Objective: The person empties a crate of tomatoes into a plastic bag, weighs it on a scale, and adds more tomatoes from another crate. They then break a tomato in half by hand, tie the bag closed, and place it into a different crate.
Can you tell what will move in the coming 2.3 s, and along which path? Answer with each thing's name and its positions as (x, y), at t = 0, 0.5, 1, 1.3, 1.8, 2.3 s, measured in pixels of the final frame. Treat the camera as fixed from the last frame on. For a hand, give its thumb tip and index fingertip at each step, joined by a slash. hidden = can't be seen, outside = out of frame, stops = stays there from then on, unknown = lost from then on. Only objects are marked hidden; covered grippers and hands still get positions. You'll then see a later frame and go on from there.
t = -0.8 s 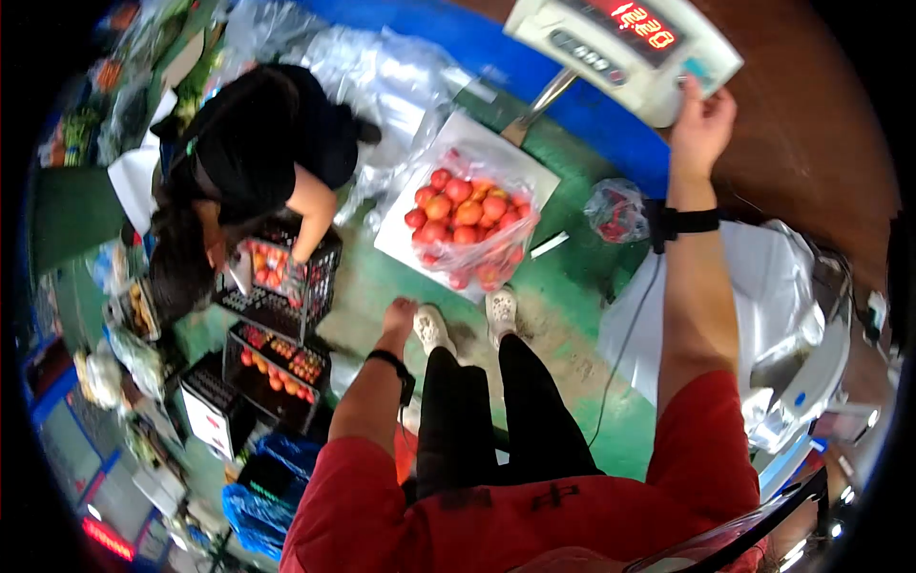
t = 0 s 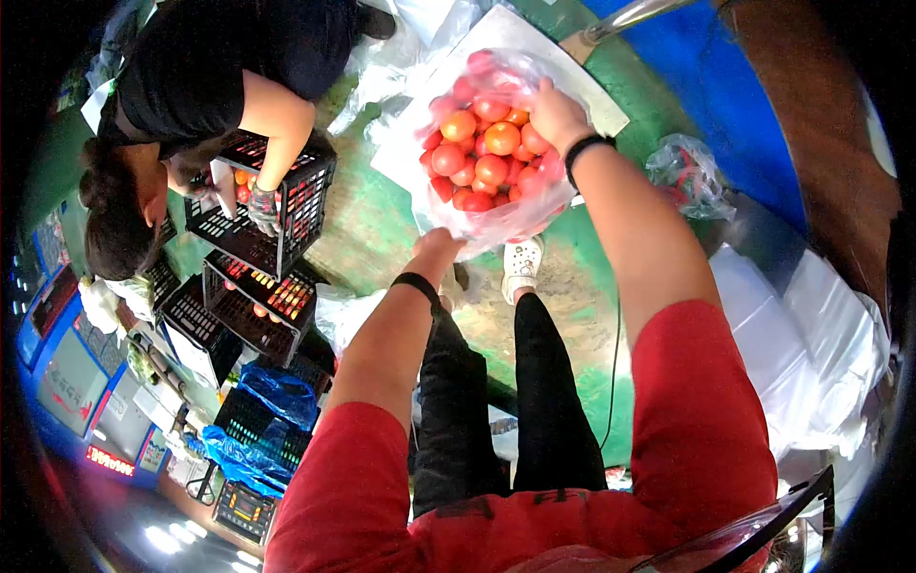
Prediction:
clear plastic bag of tomatoes: (490, 150) (554, 252) outside outside outside outside
left hand: (465, 245)/(450, 246) (470, 296)/(457, 273) (507, 548)/(519, 488) (521, 541)/(546, 523) (592, 532)/(586, 530) outside
right hand: (535, 114)/(535, 87) (581, 439)/(571, 431) outside outside outside outside

